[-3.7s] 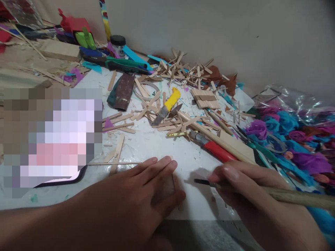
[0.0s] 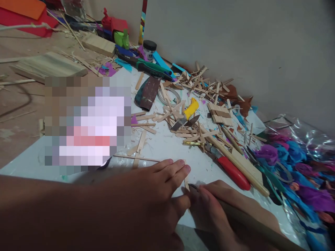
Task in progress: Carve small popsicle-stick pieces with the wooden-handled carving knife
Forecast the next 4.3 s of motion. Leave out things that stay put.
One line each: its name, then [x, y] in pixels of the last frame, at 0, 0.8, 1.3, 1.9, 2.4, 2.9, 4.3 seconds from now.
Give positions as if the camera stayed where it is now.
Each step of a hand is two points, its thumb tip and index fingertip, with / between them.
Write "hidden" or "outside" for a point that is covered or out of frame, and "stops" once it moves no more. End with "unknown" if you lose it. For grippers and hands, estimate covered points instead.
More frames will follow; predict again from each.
wooden-handled carving knife: [243, 220] [247, 195] [237, 188] [237, 189] [247, 209] [223, 194] [226, 204]
flat wooden popsicle stick: [187, 190] [187, 193] [186, 193] [185, 194] [183, 185] [184, 183] [186, 183]
left hand: [185, 235]/[192, 192] [184, 238]/[191, 195] [179, 229]/[189, 196] [177, 231]/[188, 199] [197, 246]/[206, 216] [179, 227]/[182, 215] [186, 226]/[181, 219]
right hand: [197, 191]/[192, 198] [212, 179]/[210, 181] [206, 183]/[200, 184] [208, 186]/[203, 182] [245, 215]/[227, 193] [223, 204]/[209, 182] [210, 194]/[196, 203]

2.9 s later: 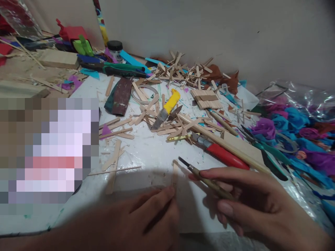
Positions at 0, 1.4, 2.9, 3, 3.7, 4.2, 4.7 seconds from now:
wooden-handled carving knife: [215, 187] [219, 197] [218, 196] [218, 197] [214, 198] [223, 182] [221, 188]
left hand: [170, 234]/[176, 218] [176, 233]/[175, 223] [174, 235]/[172, 230] [176, 233]/[175, 228] [169, 238]/[173, 227] [166, 241]/[174, 228] [171, 250]/[175, 226]
right hand: [213, 200]/[201, 176] [200, 190]/[189, 201] [198, 192]/[191, 202] [198, 190]/[189, 203] [199, 197]/[179, 192] [204, 175]/[198, 178] [202, 182]/[194, 181]

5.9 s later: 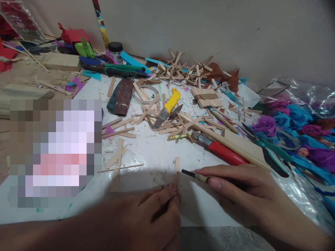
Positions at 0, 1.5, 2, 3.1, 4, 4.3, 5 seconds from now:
wooden-handled carving knife: [221, 184] [270, 201] [248, 188] [253, 209] [249, 205] [248, 203] [244, 205]
flat wooden popsicle stick: [176, 180] [181, 189] [186, 193] [182, 193] stops
left hand: [173, 244]/[176, 220] [178, 222]/[177, 215] [180, 219]/[173, 218] [179, 221]/[175, 219] [181, 216]/[167, 227] [179, 219]/[173, 220] [177, 219]/[176, 218]
right hand: [201, 176]/[193, 178] [225, 187]/[220, 180] [208, 186]/[206, 184] [192, 193]/[197, 215] [207, 190]/[214, 202] [206, 184]/[216, 217] [225, 195]/[224, 199]

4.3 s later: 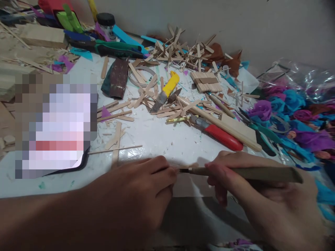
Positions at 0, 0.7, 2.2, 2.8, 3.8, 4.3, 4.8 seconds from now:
wooden-handled carving knife: [241, 173] [236, 177] [228, 167] [231, 169] [231, 170] [226, 163] [225, 163]
left hand: [177, 189]/[172, 193] [176, 189]/[174, 191] [176, 188]/[173, 196] [179, 188]/[175, 194] [180, 190]/[175, 193] [179, 193]/[173, 193] [180, 197]/[186, 181]
right hand: [203, 160]/[211, 187] [220, 169]/[219, 173] [216, 160]/[212, 162] [217, 160]/[213, 164] [217, 162]/[213, 167] [225, 159]/[214, 161] [222, 157]/[211, 158]

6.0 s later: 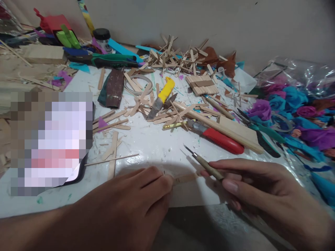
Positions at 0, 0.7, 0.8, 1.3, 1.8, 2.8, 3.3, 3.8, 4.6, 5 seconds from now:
wooden-handled carving knife: [220, 177] [220, 190] [219, 190] [216, 191] [219, 190] [208, 191] [210, 144] [253, 151] [239, 167] [230, 171]
flat wooden popsicle stick: [179, 180] [179, 180] [179, 180] [179, 180] [179, 180] [173, 187] [173, 187] [180, 174] [175, 177] [169, 171]
left hand: [173, 203]/[167, 207] [170, 196]/[165, 205] [173, 197]/[166, 206] [175, 200]/[165, 211] [177, 194]/[166, 207] unknown
right hand: [219, 183]/[205, 171] [210, 191]/[191, 180] [213, 193]/[192, 181] [201, 200]/[187, 176] [216, 190]/[194, 184] [203, 190]/[199, 199] [202, 145]/[190, 129] [210, 144]/[204, 142] [186, 170]/[190, 172] [188, 169]/[184, 166]

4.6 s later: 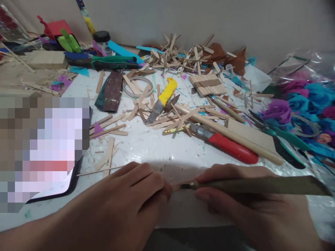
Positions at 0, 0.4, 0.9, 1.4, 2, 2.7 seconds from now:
wooden-handled carving knife: [254, 185] [243, 191] [239, 194] [234, 188] [237, 194] hidden
flat wooden popsicle stick: [176, 188] [170, 181] [172, 179] stops
left hand: [174, 211]/[176, 198] [171, 236]/[170, 231] [163, 208]/[165, 202] [155, 210]/[158, 203] [178, 219]/[179, 193] [163, 215]/[163, 201]
right hand: [188, 183]/[193, 186] [190, 183]/[185, 180] [197, 187]/[188, 185] [191, 185]/[185, 180] [194, 183]/[187, 191] unknown

